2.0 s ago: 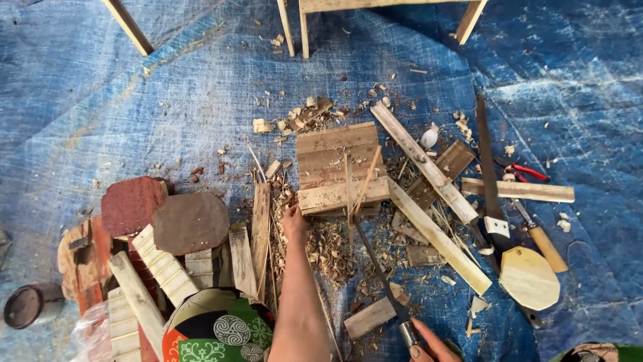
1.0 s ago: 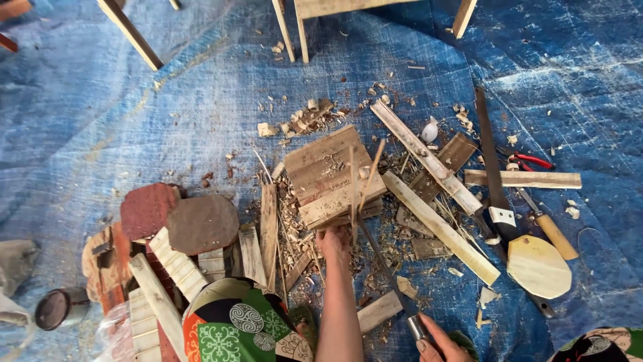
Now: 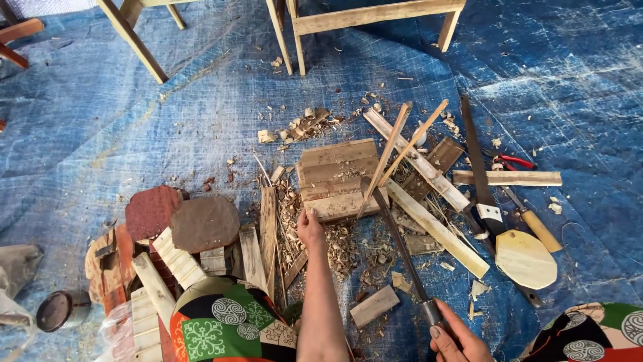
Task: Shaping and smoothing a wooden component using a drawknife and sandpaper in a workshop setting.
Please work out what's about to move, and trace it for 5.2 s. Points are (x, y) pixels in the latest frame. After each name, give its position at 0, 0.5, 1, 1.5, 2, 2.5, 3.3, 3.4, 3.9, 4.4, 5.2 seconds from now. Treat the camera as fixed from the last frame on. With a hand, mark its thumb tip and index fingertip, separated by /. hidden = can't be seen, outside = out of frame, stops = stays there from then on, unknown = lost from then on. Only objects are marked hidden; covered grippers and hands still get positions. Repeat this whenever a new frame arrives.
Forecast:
hooked billhook knife with wooden handle: (425, 300) (421, 290) (382, 244) (394, 269) (405, 258) (417, 262) (411, 261) (412, 260) (412, 259) (424, 281) (383, 249)
thin split wooden stick: (392, 161) (382, 146) (340, 110) (361, 97) (383, 83) (422, 106) (408, 97) (407, 98) (405, 103) (423, 77) (326, 111)
left hand: (314, 210)/(306, 206) (311, 213)/(300, 207) (283, 154)/(272, 144) (223, 132)/(220, 126) (286, 123)/(299, 131) (326, 153)/(323, 159) (327, 157)/(318, 169) (329, 156)/(319, 170) (334, 157)/(323, 170) (332, 145)/(330, 154) (275, 132)/(278, 130)
right hand: (436, 332)/(434, 303) (429, 320)/(428, 291) (388, 267)/(390, 235) (401, 293)/(406, 259) (408, 284)/(408, 256) (418, 302)/(404, 283) (404, 294)/(408, 290) (406, 294)/(409, 291) (407, 291)/(410, 288) (416, 317)/(416, 293) (384, 282)/(391, 278)

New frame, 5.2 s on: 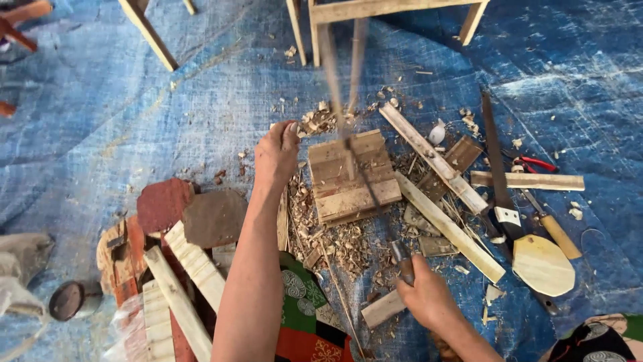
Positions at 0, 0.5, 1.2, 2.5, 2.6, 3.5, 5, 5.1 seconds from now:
hooked billhook knife with wooden handle: (399, 249) (431, 246) (433, 257) (437, 257) (437, 256) (437, 261) (552, 229) (552, 230)
thin split wooden stick: (344, 106) (423, 58) (423, 92) (422, 87) (423, 87) (374, 98) (421, 146) (362, 126)
left hand: (292, 127)/(294, 125) (346, 149)/(340, 143) (350, 160)/(335, 166) (357, 157)/(358, 164) (358, 153)/(354, 161) (374, 169)/(379, 188) (346, 199)/(346, 202) (306, 188)/(305, 188)
right hand: (399, 283)/(407, 279) (427, 288)/(426, 273) (419, 291)/(425, 291) (424, 292)/(429, 290) (424, 292)/(428, 289) (420, 297)/(427, 295) (516, 248)/(518, 246) (518, 247)/(521, 242)

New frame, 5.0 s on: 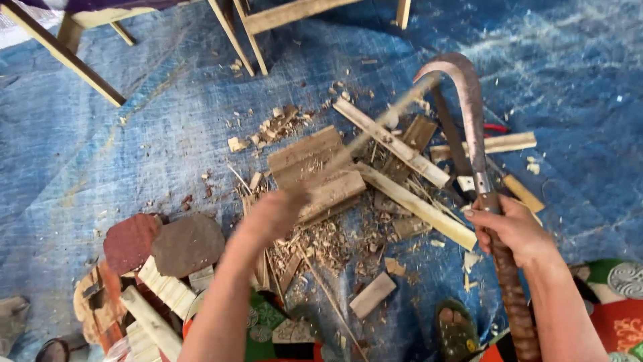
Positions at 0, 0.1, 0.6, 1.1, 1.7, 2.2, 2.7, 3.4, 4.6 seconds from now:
hooked billhook knife with wooden handle: (485, 193) (488, 194) (407, 235) (413, 226) (413, 226) (413, 226) (413, 226) (413, 226) (400, 232)
thin split wooden stick: (367, 136) (307, 127) (295, 80) (405, 91) (370, 172) (379, 188) (388, 195) (332, 162) (391, 179)
left hand: (305, 200)/(307, 203) (264, 197)/(265, 197) (292, 157)/(304, 173) (373, 195)/(385, 214) (365, 168)/(361, 149) (385, 192)/(381, 190) (394, 203)/(389, 197) (337, 159)/(339, 160) (301, 138)/(303, 141)
right hand: (472, 216)/(474, 214) (475, 214)/(477, 209) (425, 261)/(427, 239) (407, 168)/(402, 159) (370, 228)/(368, 223) (399, 183)/(397, 170) (395, 192)/(394, 186) (373, 229)/(368, 208) (394, 236)/(407, 223)

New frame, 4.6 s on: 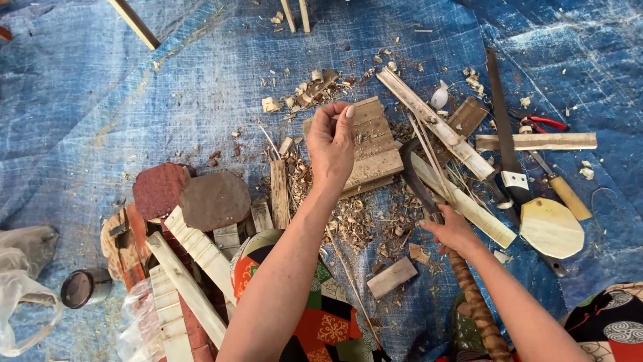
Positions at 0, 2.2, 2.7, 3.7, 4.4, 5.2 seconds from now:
long pale wooden plank: (262, 217) (262, 217) (262, 217) (273, 291) (279, 291) outside
small dark red sandpaper piece: hidden hidden hidden (352, 168) (365, 153) (398, 134)
left hand: (348, 106)/(349, 109) (250, 281)/(237, 283) (244, 278)/(242, 283) (258, 251)/(249, 247) (277, 262)/(270, 253) outside

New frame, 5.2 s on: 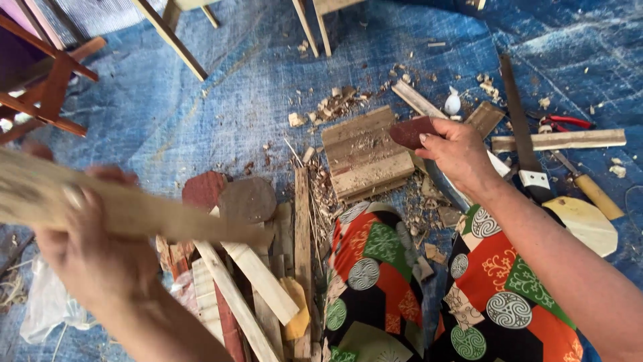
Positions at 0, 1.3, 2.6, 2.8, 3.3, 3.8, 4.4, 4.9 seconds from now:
long pale wooden plank: (100, 204) (309, 113) (307, 116) (307, 118) (314, 114) (318, 112) (298, 112) (338, 113)
small dark red sandpaper piece: (412, 133) (450, 50) (452, 56) (429, 51) (448, 48) (347, 90) (394, 126) (369, 170)
left hand: (101, 186)/(56, 150) (268, 107)/(266, 106) (263, 112)/(263, 109) (267, 112)/(266, 109) (260, 111)/(265, 110) (260, 111)/(262, 108) (280, 91)/(282, 90) (336, 97)/(336, 91)
right hand: (423, 141)/(411, 126) (443, 69)/(425, 61) (448, 77)/(430, 68) (428, 70)/(409, 69) (443, 73)/(429, 64) (358, 118)/(344, 105) (408, 114)/(387, 99) (376, 166)/(370, 160)

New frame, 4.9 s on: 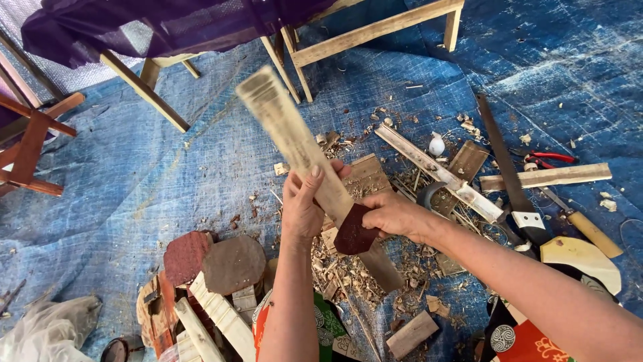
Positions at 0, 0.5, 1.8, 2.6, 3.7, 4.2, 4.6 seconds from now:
long pale wooden plank: (321, 181) (381, 144) (298, 253) (246, 187) (260, 194) stops
small dark red sandpaper piece: (358, 229) (374, 180) (409, 168) (353, 176) (357, 194) (295, 179) (363, 189)
left hand: (317, 167)/(318, 158) (376, 204)/(361, 160) (294, 244)/(305, 221) (205, 184)/(197, 187) (195, 180)/(196, 171) (192, 186)/(195, 175) (191, 188)/(191, 177)
right hand: (365, 226)/(358, 218) (392, 182)/(384, 172) (417, 177)/(408, 159) (369, 189)/(357, 175) (359, 204)/(349, 182) (291, 207)/(282, 187) (358, 184)/(358, 194)

